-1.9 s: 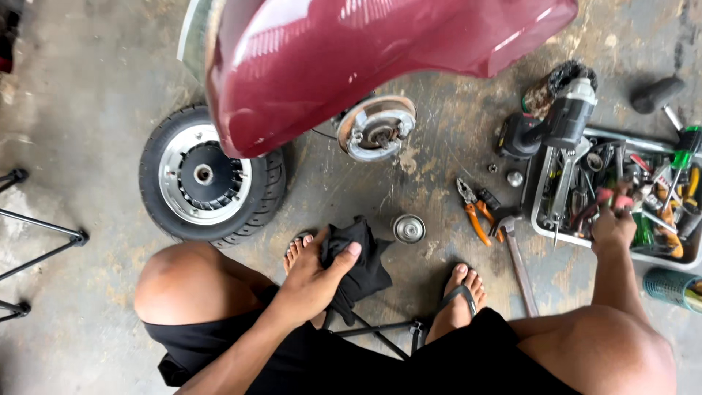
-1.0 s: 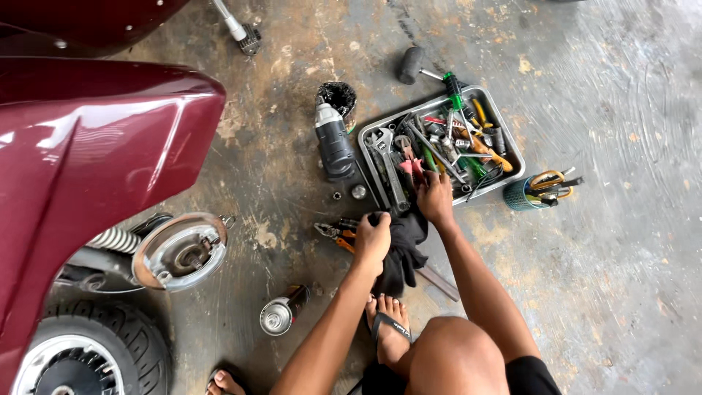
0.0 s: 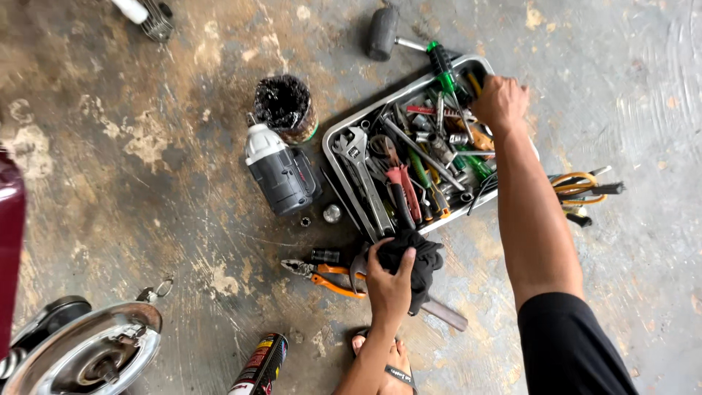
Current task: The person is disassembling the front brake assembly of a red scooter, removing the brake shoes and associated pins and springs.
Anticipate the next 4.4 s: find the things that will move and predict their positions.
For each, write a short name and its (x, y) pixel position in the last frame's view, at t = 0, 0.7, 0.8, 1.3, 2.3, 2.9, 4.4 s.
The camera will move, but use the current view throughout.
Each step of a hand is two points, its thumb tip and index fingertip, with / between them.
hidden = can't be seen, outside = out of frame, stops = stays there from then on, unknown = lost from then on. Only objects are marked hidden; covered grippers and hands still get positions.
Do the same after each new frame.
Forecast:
black cloth rag: (414, 263) (420, 259) (420, 253) (427, 256) (375, 300) stops
yellow-handled side cutters: (471, 87) (473, 82) (478, 82) (499, 113) outside outside outside
left hand: (409, 251)/(394, 242) (416, 246)/(400, 238) (418, 249)/(401, 237) (419, 260)/(391, 243) outside outside outside
right hand: (487, 101)/(485, 95) (478, 108)/(487, 97) (475, 106)/(490, 101) (506, 118)/(522, 104) outside outside outside

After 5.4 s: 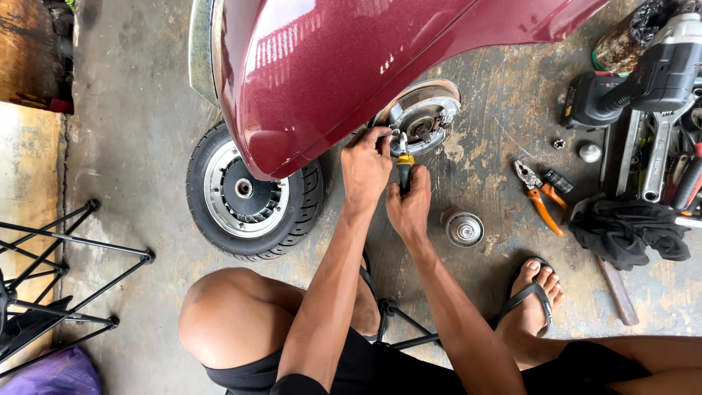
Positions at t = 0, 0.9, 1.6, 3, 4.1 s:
yellow-handled side cutters: (404, 163) (401, 163) (403, 164) (408, 169) (418, 205)
left hand: (388, 137)/(389, 133) (387, 138)/(390, 136) (386, 137)/(390, 135) (388, 138)/(391, 136) (400, 139)/(404, 140)
right hand: (398, 190)/(405, 182) (397, 190)/(405, 180) (402, 189)/(402, 179) (400, 196)/(412, 186) (399, 234)/(412, 219)

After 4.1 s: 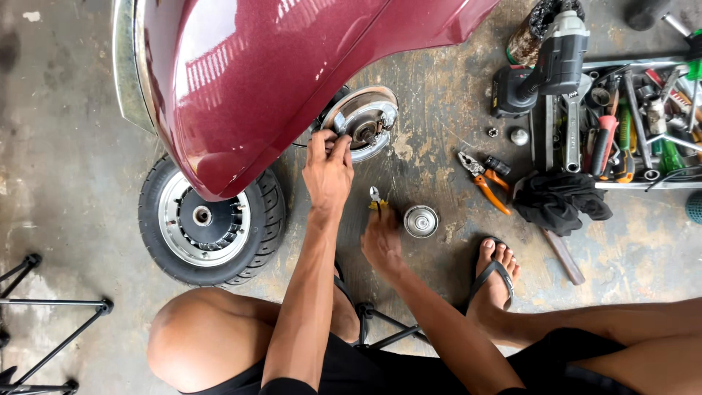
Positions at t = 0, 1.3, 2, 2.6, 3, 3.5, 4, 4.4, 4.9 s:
yellow-handled side cutters: (377, 206) (326, 204) stops
orange-handled combination pliers: (483, 179) (470, 162) (400, 156) (403, 154) (400, 162) (396, 168) (395, 169) (389, 180) (388, 176)
left hand: (345, 145)/(349, 145) (340, 148)/(335, 138) (335, 146)/(322, 133) (336, 148)/(327, 135) (334, 148)/(327, 139) (330, 147)/(326, 136) (336, 147)/(331, 137) (336, 158)/(330, 149) (369, 144)/(391, 151)
right hand: (364, 237)/(374, 220) (464, 166)/(473, 159) (395, 161)/(400, 162) (404, 166)/(406, 171) (405, 182)/(410, 180) (402, 184)/(401, 171) (395, 195)/(399, 197) (384, 182)/(379, 194) (385, 183)/(382, 197)

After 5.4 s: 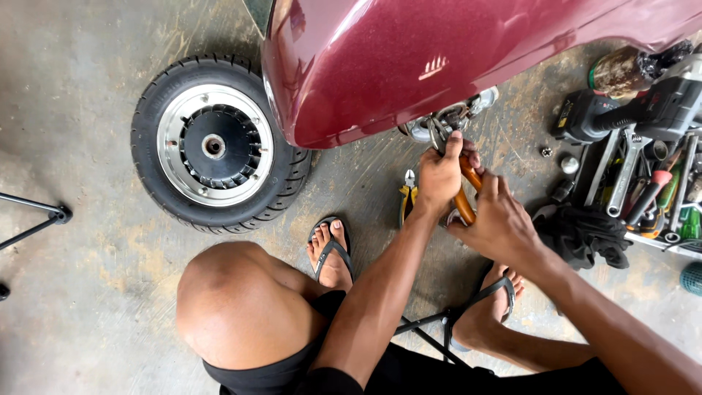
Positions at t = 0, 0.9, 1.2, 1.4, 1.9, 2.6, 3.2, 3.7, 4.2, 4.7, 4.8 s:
orange-handled combination pliers: (458, 167) (468, 163) (466, 160) (464, 164) (467, 170) (470, 161) (469, 159) (472, 161) (472, 168) (470, 163) (469, 162)
left hand: (457, 132)/(474, 151) (435, 185)/(444, 170) (424, 207)/(431, 178) (429, 155)/(433, 147) (457, 146)/(451, 170) (459, 145)/(463, 148) (455, 143)/(460, 153) (459, 142)/(441, 134) (455, 141)/(455, 149) (447, 141)/(448, 143) (448, 140)/(449, 140)
right hand: (451, 219)/(482, 182) (478, 198)/(482, 205) (472, 194)/(472, 198) (473, 194)/(470, 197) (484, 202)/(474, 206) (498, 197)/(494, 177) (499, 177)/(491, 176) (494, 198)/(485, 181) (494, 205)/(477, 182) (491, 203)/(491, 177) (493, 197)/(489, 173)

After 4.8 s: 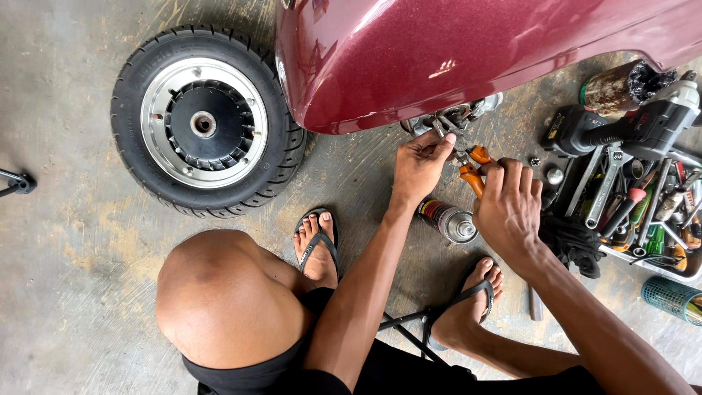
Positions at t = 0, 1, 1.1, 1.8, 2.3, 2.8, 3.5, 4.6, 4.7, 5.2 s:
orange-handled combination pliers: (468, 162) (468, 164) (471, 166) (471, 165) (470, 169) (469, 171) (467, 170) (471, 167) (471, 165) (482, 171)
left hand: (450, 138)/(451, 139) (440, 130)/(442, 126) (440, 132)/(443, 125) (433, 128)/(436, 122) (437, 127)/(436, 123) (437, 127)/(437, 125) (435, 130)/(441, 124) (434, 120)/(437, 118) (434, 119)/(437, 118) (440, 117)/(445, 122)
right hand: (488, 199)/(487, 175) (486, 206)/(474, 195) (492, 210)/(474, 188) (484, 210)/(487, 180) (481, 211)/(485, 189) (485, 211)/(472, 191) (483, 211)/(483, 185) (488, 210)/(487, 194) (488, 210)/(488, 193) (498, 220)/(499, 201)

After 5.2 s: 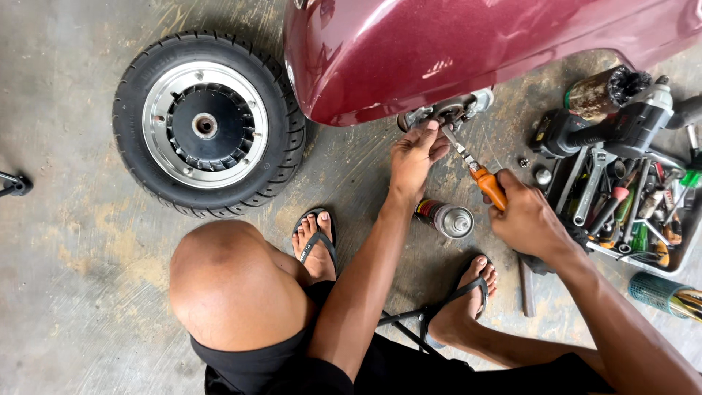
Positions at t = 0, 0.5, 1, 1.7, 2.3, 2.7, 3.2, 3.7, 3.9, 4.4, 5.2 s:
orange-handled combination pliers: (476, 170) (540, 195) (583, 227) (619, 241) (629, 246) (638, 245) (615, 251) (615, 250) (635, 263) (615, 268) (620, 265)
small metal retaining pin: (440, 124) (494, 134) (545, 160) (588, 171) (615, 190) (623, 200) (591, 190) (588, 191) (626, 210) (600, 196) (600, 191)
left hand: (436, 119)/(440, 125) (492, 133)/(492, 127) (551, 159)/(546, 155) (578, 178)/(574, 170) (603, 190)/(599, 189) (608, 203)/(602, 198) (607, 208)/(603, 203) (603, 209)/(598, 206) (614, 209)/(607, 208) (619, 212)/(608, 216) (617, 210)/(609, 205)
right hand: (492, 217)/(492, 199) (560, 242)/(566, 225) (606, 277)/(612, 252) (635, 299)/(641, 287) (645, 308)/(631, 284) (646, 311)/(627, 275) (629, 304)/(623, 282) (634, 308)/(620, 277) (645, 320)/(619, 283) (631, 322)/(619, 282) (634, 317)/(624, 274)

